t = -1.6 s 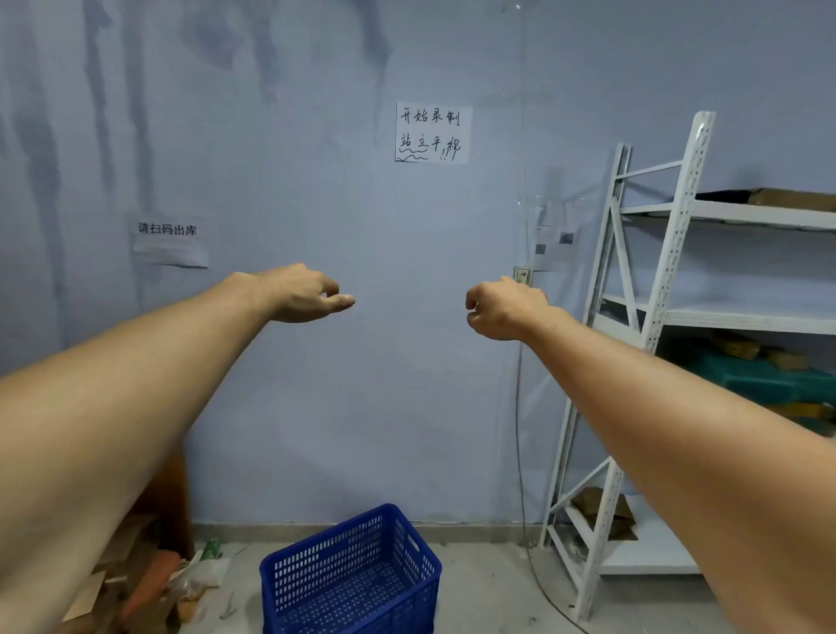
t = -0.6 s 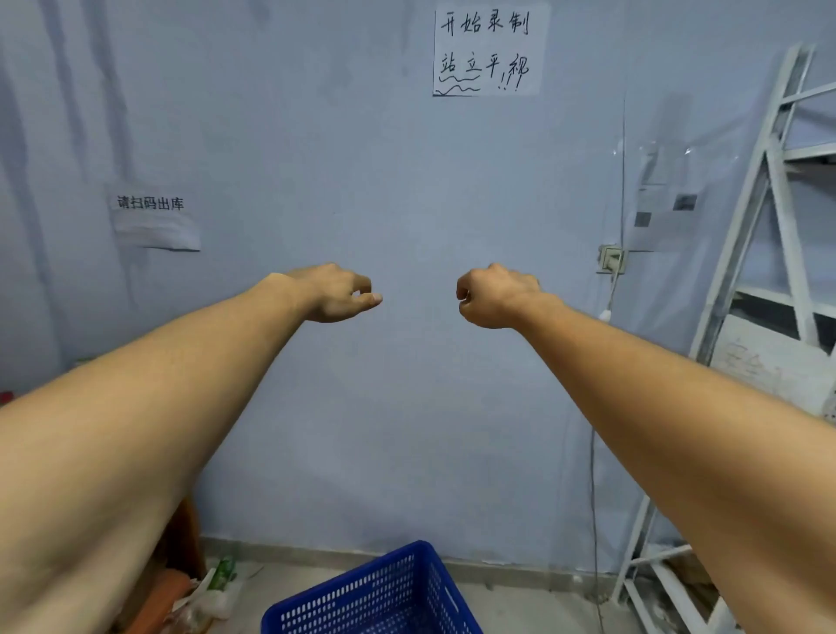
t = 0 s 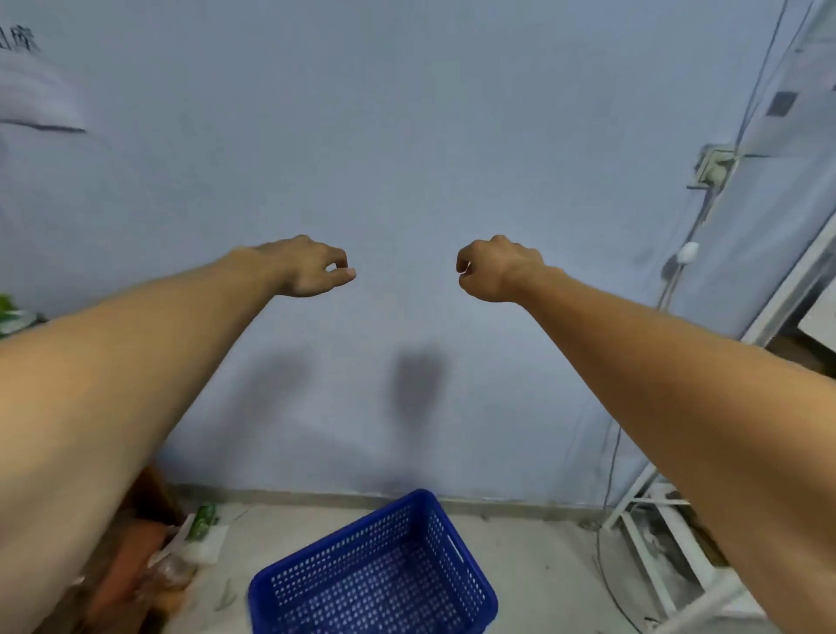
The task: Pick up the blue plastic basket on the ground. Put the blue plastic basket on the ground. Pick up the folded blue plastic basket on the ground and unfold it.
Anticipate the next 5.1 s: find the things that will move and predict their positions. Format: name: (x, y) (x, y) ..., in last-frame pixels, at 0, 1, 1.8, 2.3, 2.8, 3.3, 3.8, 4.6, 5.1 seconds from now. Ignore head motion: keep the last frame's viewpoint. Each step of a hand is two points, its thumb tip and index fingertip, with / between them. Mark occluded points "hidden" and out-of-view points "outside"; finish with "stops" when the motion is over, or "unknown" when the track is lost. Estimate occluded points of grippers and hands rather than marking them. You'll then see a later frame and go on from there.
blue perforated plastic basket: (372, 579) (369, 608) (385, 544) (383, 536) (391, 528) (391, 528) (391, 528) hidden hidden
left hand: (352, 269)/(341, 274) (277, 619)/(246, 620) (307, 534)/(308, 529) (309, 537)/(294, 520) (391, 547)/(391, 549) (487, 620)/(487, 622) outside outside outside
right hand: (469, 275)/(462, 270) (453, 545)/(450, 532) (469, 540)/(475, 530) (462, 543)/(477, 518) (459, 537)/(457, 522) outside outside outside outside

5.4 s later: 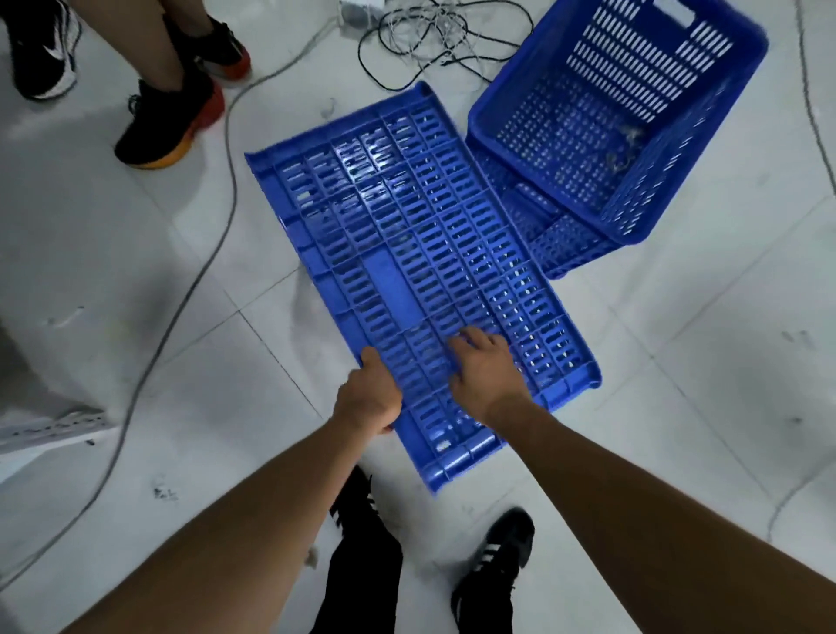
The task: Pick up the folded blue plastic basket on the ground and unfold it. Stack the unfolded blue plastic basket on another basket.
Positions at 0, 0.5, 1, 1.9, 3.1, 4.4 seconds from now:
blue perforated plastic basket: (425, 281) (480, 360) (476, 358) (472, 321) (445, 363) (307, 460)
left hand: (388, 386)/(374, 366) (569, 466)/(575, 473) (363, 433)/(375, 417) (309, 394)/(296, 388) (341, 339)/(326, 335) outside
right hand: (455, 369)/(452, 336) (613, 433)/(602, 382) (683, 460)/(686, 389) (695, 418)/(706, 365) (600, 418)/(622, 414) (514, 338)/(526, 308)

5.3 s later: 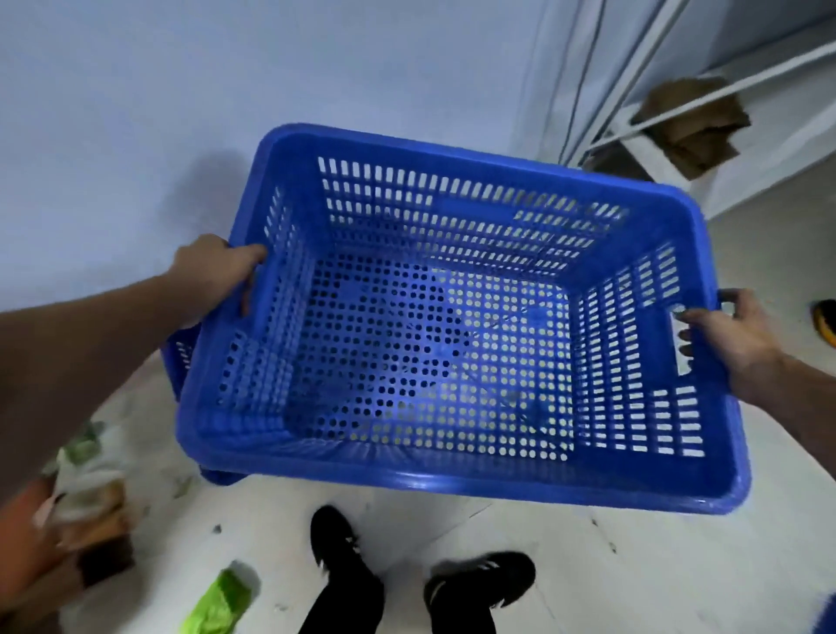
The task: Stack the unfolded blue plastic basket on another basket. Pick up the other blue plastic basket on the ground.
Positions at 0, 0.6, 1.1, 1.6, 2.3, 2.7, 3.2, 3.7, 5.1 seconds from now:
blue perforated plastic basket: (457, 327) (311, 312) (319, 298) (321, 278) stops
right hand: (680, 313)/(705, 298) (408, 211)/(421, 185) (414, 195)/(424, 171) (403, 189)/(417, 152) outside outside outside outside outside

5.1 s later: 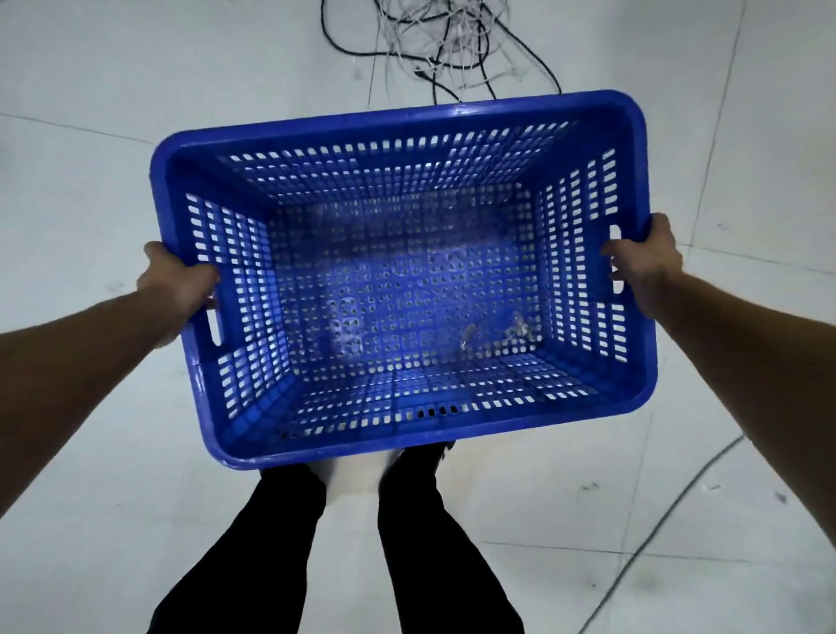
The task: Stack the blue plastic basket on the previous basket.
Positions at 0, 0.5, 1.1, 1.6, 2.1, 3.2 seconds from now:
blue perforated plastic basket: (408, 277) (334, 260) outside hidden hidden hidden
left hand: (214, 276)/(180, 259) outside unknown
right hand: (607, 248)/(630, 230) (585, 94)/(610, 71) unknown

